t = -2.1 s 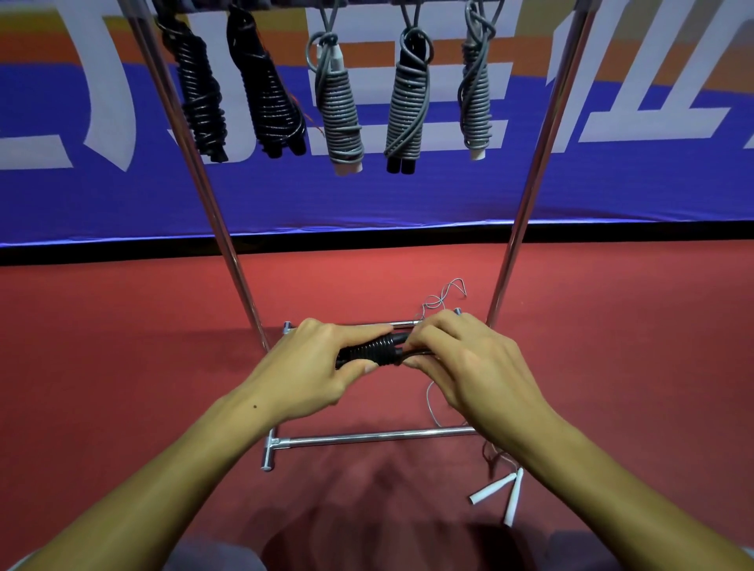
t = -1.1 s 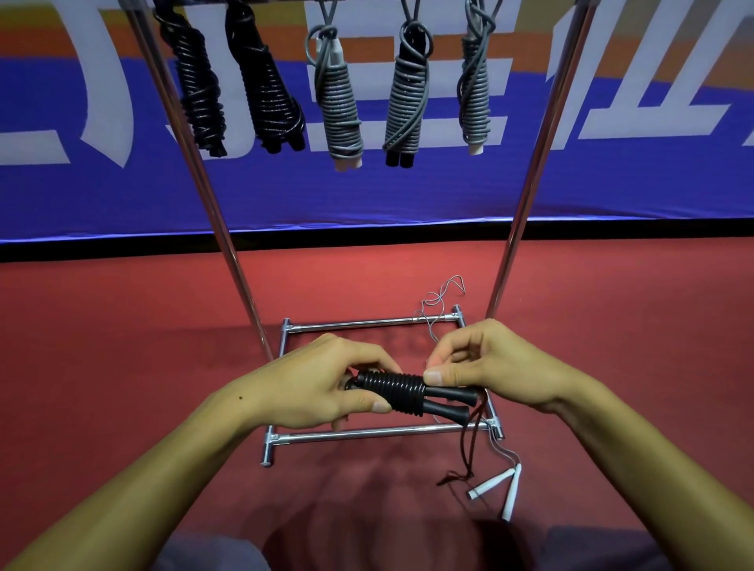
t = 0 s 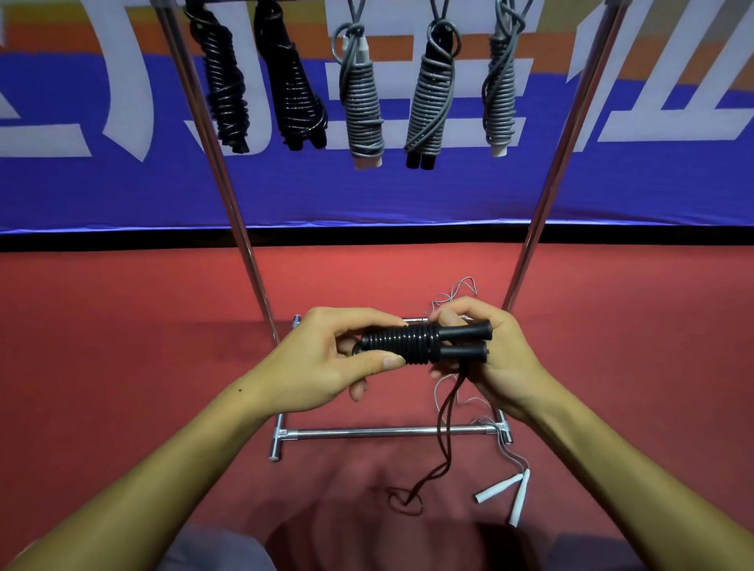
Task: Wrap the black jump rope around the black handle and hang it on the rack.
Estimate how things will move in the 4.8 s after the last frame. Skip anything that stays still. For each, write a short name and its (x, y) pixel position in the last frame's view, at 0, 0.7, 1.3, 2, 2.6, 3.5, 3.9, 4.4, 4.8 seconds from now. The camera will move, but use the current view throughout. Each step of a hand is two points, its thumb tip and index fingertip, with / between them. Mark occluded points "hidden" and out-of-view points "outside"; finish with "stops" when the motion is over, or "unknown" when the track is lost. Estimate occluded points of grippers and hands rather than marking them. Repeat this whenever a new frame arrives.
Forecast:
black jump rope with black handles: (424, 344) (420, 312) (408, 329) (399, 322) (385, 324) (394, 360) (400, 385) (410, 410) (423, 410)
left hand: (393, 360)/(405, 330) (396, 332)/(408, 303) (405, 360)/(422, 292) (398, 341)/(413, 286) (384, 343)/(400, 290) (387, 377)/(414, 340) (392, 403)/(426, 361) (397, 428)/(440, 389) (398, 429)/(419, 387)
right hand: (439, 337)/(443, 335) (438, 320)/(425, 310) (425, 331)/(412, 321) (434, 334)/(421, 344) (438, 349)/(446, 355) (431, 373)/(446, 368) (430, 385)/(431, 378) (434, 399)/(438, 391) (438, 392)/(441, 394)

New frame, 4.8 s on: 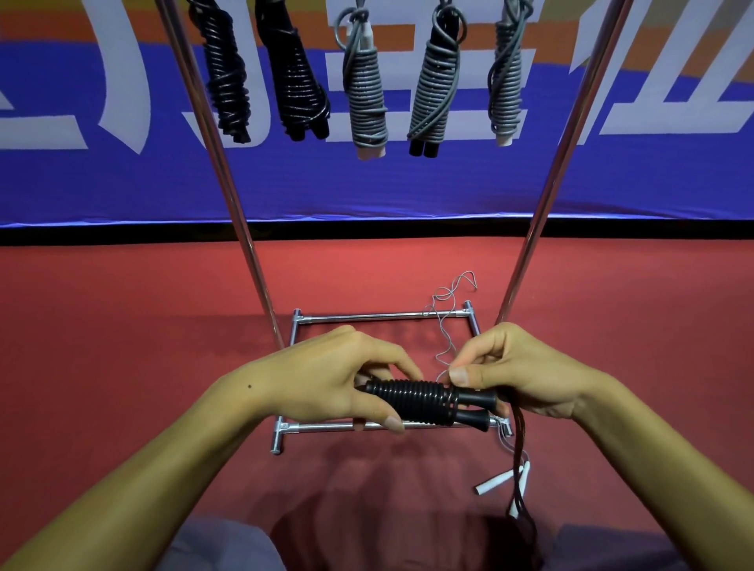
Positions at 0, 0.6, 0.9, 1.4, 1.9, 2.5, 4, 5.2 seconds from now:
black jump rope with black handles: (429, 401) (443, 372) (428, 318) (421, 311) (417, 323) (395, 315) (399, 379) (408, 410)
left hand: (404, 420)/(425, 379) (403, 393)/(430, 350) (401, 346)/(418, 308) (410, 337)/(420, 295) (414, 350)/(432, 286) (396, 334)/(412, 279) (388, 388)/(422, 345) (393, 423)/(440, 390)
right hand: (445, 383)/(446, 386) (446, 330)/(454, 347) (454, 329)/(443, 318) (441, 312)/(442, 339) (437, 317)/(439, 340) (448, 330)/(451, 337) (430, 393)/(431, 381) (430, 412)/(448, 391)

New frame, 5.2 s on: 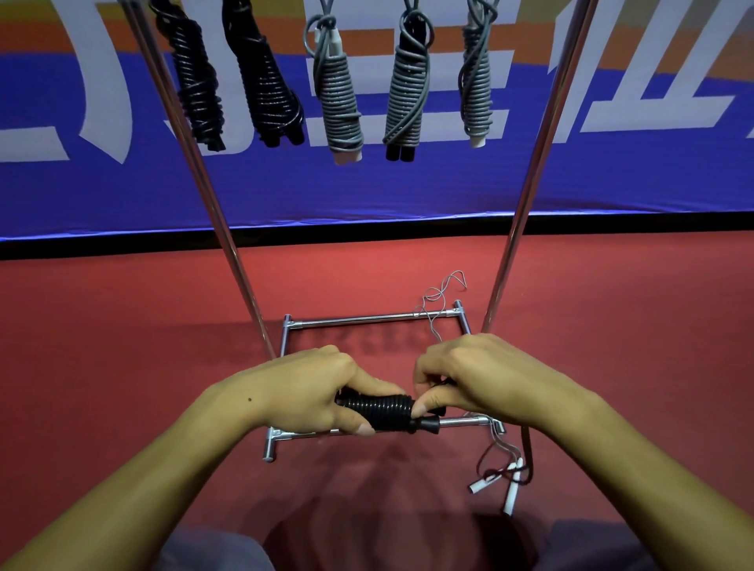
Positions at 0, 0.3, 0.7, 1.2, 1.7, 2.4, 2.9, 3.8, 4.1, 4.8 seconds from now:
black jump rope with black handles: (390, 412) (382, 397) (390, 370) (384, 369) (394, 386) (412, 416) (402, 360) (389, 329) stops
left hand: (375, 426)/(420, 391) (367, 413)/(409, 378) (382, 386)/(416, 337) (371, 386)/(403, 341) (380, 402)/(417, 358) (389, 431)/(434, 390) (372, 383)/(405, 334) (391, 382)/(402, 289) (394, 360)/(407, 289) (393, 353)/(406, 290)
right hand: (410, 413)/(429, 391) (422, 409)/(431, 396) (416, 378)/(432, 373) (414, 361)/(432, 354) (417, 383)/(423, 377) (433, 386)/(448, 399) (425, 340)/(428, 337) (417, 314)/(439, 350) (413, 319)/(413, 341) (433, 337)/(438, 344)

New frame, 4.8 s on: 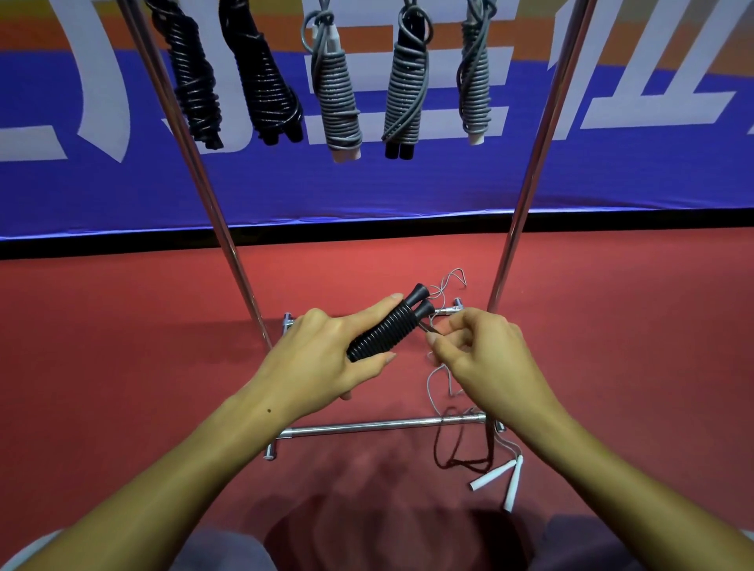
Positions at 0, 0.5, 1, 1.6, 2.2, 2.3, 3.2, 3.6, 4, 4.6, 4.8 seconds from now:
black jump rope with black handles: (390, 328) (381, 326) (387, 332) (378, 361) (395, 375) (398, 378) (421, 366) (428, 355) (404, 327) (405, 324) (398, 317)
left hand: (392, 351)/(405, 288) (385, 346)/(398, 286) (386, 352)/(402, 289) (375, 387)/(405, 332) (390, 402)/(386, 374) (393, 404)/(386, 378) (411, 395)/(392, 353) (411, 383)/(391, 341) (395, 355)/(394, 308) (394, 350)/(398, 301) (388, 342)/(392, 296)
right hand: (432, 335)/(438, 342) (437, 328)/(443, 337) (439, 341)/(426, 358) (419, 364)/(422, 350) (439, 377)/(446, 356) (443, 374)/(457, 355) (466, 324)/(464, 329) (469, 327)/(456, 317) (444, 311)/(435, 307) (459, 311)/(434, 306) (444, 307)/(429, 309)

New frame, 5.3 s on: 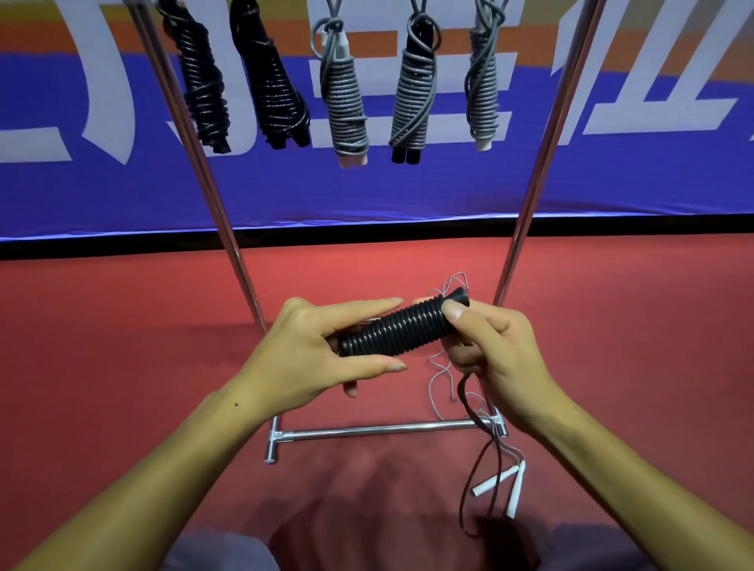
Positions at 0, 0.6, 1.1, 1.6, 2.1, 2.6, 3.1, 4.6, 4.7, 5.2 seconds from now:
black jump rope with black handles: (402, 330) (389, 318) (388, 319) (390, 333) (384, 348) (389, 372) (397, 431) (406, 369) (407, 363) (391, 323)
left hand: (399, 367)/(401, 301) (390, 341)/(396, 287) (391, 342)/(395, 290) (395, 355)/(402, 308) (385, 375)/(405, 333) (387, 397)/(407, 363) (383, 450)/(418, 418) (382, 390)/(413, 341) (384, 386)/(415, 337) (376, 351)/(399, 305)
right hand: (449, 303)/(432, 327) (436, 332)/(430, 312) (447, 328)/(433, 334) (446, 346)/(455, 339) (435, 349)/(445, 337) (429, 383)/(436, 366) (442, 428)/(449, 410) (444, 341)/(439, 347) (438, 345)/(440, 345) (433, 338)/(428, 310)

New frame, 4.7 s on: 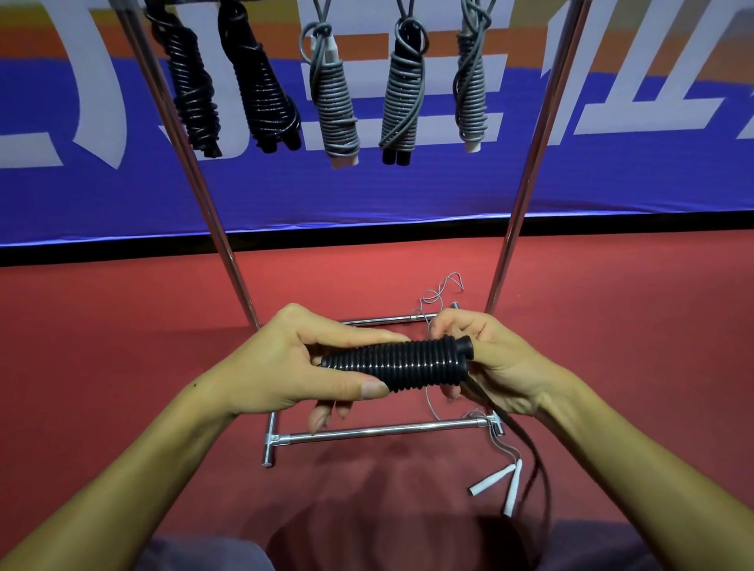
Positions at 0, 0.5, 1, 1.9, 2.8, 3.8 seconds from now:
black jump rope with black handles: (399, 364) (383, 325) (390, 317) (371, 316) (371, 317) (381, 377)
left hand: (376, 387)/(406, 338) (368, 352)/(391, 306) (384, 340)/(398, 294) (373, 335)/(379, 313) (375, 332)/(373, 320) (383, 393)/(381, 375)
right hand: (430, 345)/(432, 345) (425, 338)/(419, 311) (422, 324)/(410, 324) (413, 339)/(409, 350) (420, 332)/(432, 361) (414, 387)/(417, 376)

